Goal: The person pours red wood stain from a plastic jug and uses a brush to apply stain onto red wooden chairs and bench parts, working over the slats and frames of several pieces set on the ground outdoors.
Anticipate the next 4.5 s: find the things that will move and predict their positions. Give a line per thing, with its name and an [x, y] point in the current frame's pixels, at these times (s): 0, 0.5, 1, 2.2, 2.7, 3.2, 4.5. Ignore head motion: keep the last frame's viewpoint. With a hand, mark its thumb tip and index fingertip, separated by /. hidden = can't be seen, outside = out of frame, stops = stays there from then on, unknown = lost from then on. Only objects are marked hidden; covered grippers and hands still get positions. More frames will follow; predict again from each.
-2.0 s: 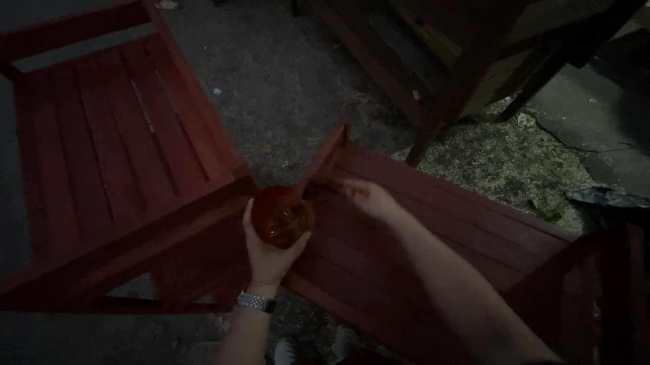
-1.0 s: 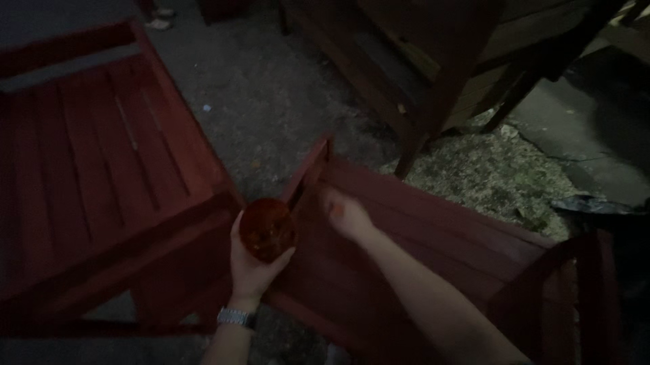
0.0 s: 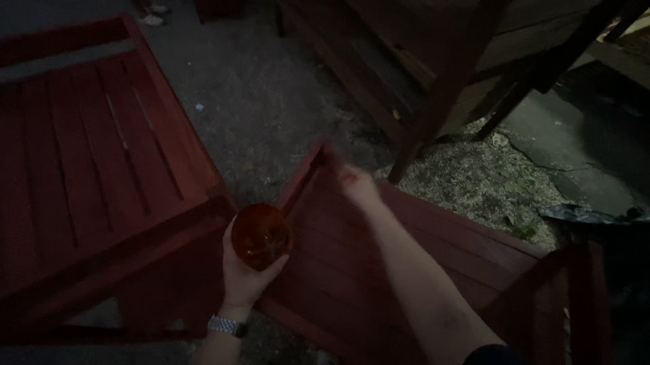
orange plastic stain container: [262, 236] [261, 235] [261, 236] [261, 233] [260, 232] [256, 229] [219, 250]
paintbrush with orange and black handle: [339, 168] [331, 154] [331, 169] [325, 185] [345, 172] [336, 176] [334, 181]
left hand: [286, 255]/[243, 212] [285, 257]/[243, 214] [287, 256]/[239, 214] [286, 253]/[240, 211] [285, 251]/[237, 212] [283, 247]/[234, 212] [236, 272]/[189, 241]
right hand: [345, 186]/[340, 179] [346, 169]/[341, 160] [349, 176]/[344, 167] [339, 203]/[334, 186] [350, 188]/[350, 181] [353, 190]/[349, 182] [341, 196]/[340, 190]

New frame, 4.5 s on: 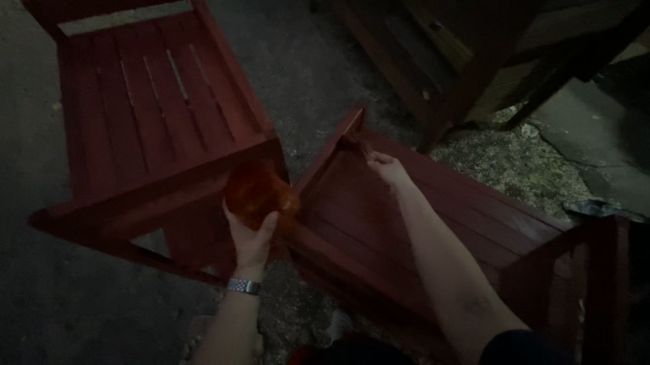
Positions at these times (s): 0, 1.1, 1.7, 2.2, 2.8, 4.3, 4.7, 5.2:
orange plastic stain container: [260, 195] [265, 197] [257, 199] [247, 201] [240, 203] [266, 178] [267, 179] [278, 179]
paintbrush with orange and black handle: [364, 149] [341, 196] [344, 183] [346, 193] [331, 138] [322, 207] [332, 200] [342, 203]
left hand: [275, 214]/[233, 185] [282, 216]/[246, 184] [275, 215]/[240, 188] [263, 215]/[229, 194] [259, 218]/[222, 197] [290, 189]/[245, 181] [290, 189]/[243, 180] [304, 191]/[257, 171]
right hand: [370, 164]/[368, 159] [348, 202]/[345, 180] [355, 199]/[352, 187] [359, 192]/[360, 185] [338, 154]/[339, 143] [328, 202]/[327, 207] [350, 187]/[348, 190] [362, 178]/[356, 183]

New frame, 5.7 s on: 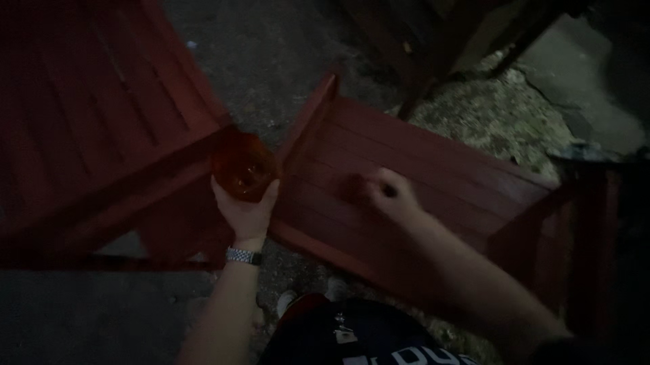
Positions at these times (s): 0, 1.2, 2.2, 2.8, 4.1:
orange plastic stain container: [246, 167] [308, 141] [277, 142] [267, 134] [313, 111]
paintbrush with orange and black handle: [368, 189] [485, 253] [377, 206] [515, 225] [338, 170]
left hand: [278, 182]/[227, 157] [320, 166]/[300, 124] [290, 159]/[263, 124] [277, 143]/[255, 114] [317, 120]/[301, 91]
right hand: [367, 191]/[366, 190] [482, 241]/[494, 246] [384, 204]/[386, 198] [518, 208]/[527, 207] [348, 164]/[347, 165]

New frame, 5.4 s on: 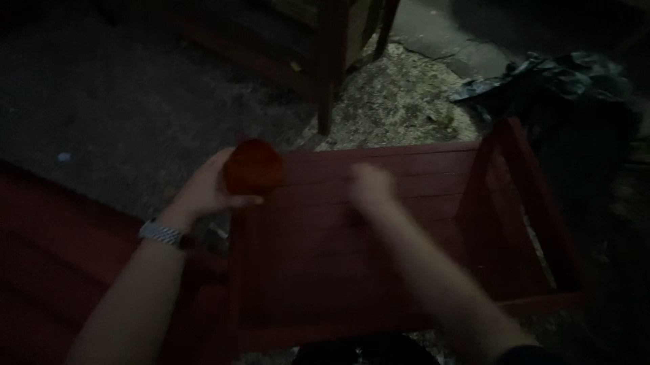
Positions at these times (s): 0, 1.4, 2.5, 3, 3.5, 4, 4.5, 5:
orange plastic stain container: [254, 170] [249, 155] [263, 173] [259, 174] [220, 128] [230, 132] [218, 125] [210, 125]
paintbrush with orange and black handle: [353, 193] [391, 151] [276, 197] [278, 173] [301, 158] [290, 156] [292, 157] [282, 151]
left hand: [260, 203]/[252, 151] [259, 189]/[243, 132] [260, 213]/[268, 160] [254, 213]/[256, 157] [244, 158]/[192, 119] [251, 161]/[205, 121] [243, 153]/[191, 116] [245, 149]/[219, 116]
right hand: [357, 182]/[356, 181] [392, 138]/[392, 143] [272, 211]/[266, 205] [274, 170]/[268, 174] [319, 146]/[311, 150] [295, 143]/[299, 151] [296, 141]/[292, 147] [293, 133]/[294, 130]

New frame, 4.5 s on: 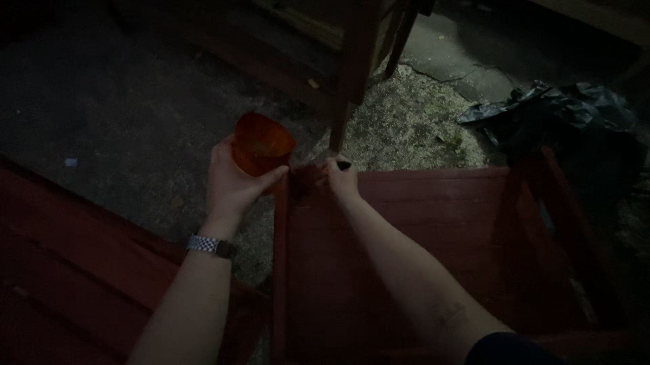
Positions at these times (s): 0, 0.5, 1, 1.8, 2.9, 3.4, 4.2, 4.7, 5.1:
orange plastic stain container: [262, 144] [257, 144] [266, 152] [262, 147] [275, 151] [287, 145] [299, 164] [296, 161] [300, 173]
paintbrush with orange and black handle: [319, 175] [310, 169] [350, 174] [372, 189] [306, 205] [381, 205] [377, 222] [382, 229] [315, 241]
left hand: [285, 172]/[235, 133] [290, 169]/[264, 135] [285, 182]/[239, 139] [284, 177]/[236, 134] [292, 181]/[267, 140] [299, 180]/[270, 132] [303, 195]/[302, 153] [301, 195]/[297, 150] [297, 207]/[302, 157]
right hand: [324, 160]/[319, 165] [322, 152]/[323, 149] [350, 167]/[348, 167] [380, 175]/[377, 180] [309, 200]/[314, 190] [378, 196]/[384, 193] [377, 209]/[376, 201] [381, 211]/[383, 209] [317, 241]/[318, 238]

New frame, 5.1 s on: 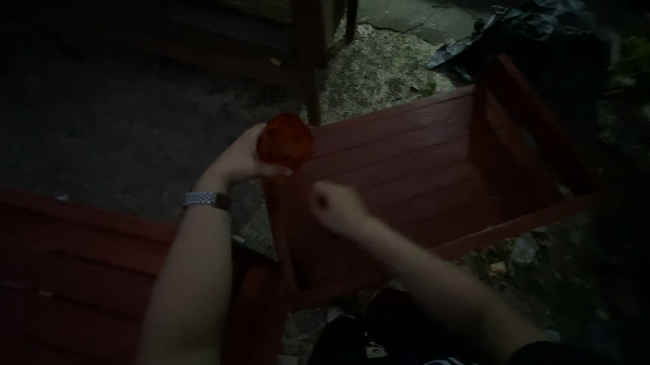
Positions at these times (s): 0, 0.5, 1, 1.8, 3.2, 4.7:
paintbrush with orange and black handle: [318, 207] [407, 173] [329, 224] [342, 235] [365, 227] [454, 168]
left hand: [291, 176]/[283, 127] [290, 176]/[277, 126] [288, 171]/[274, 120] [289, 173]/[278, 123] [285, 173]/[270, 121] [287, 181]/[276, 126]
right hand: [319, 206]/[320, 203] [402, 169]/[403, 158] [325, 215]/[325, 218] [334, 230]/[335, 234] [368, 228]/[366, 219] [439, 152]/[445, 152]

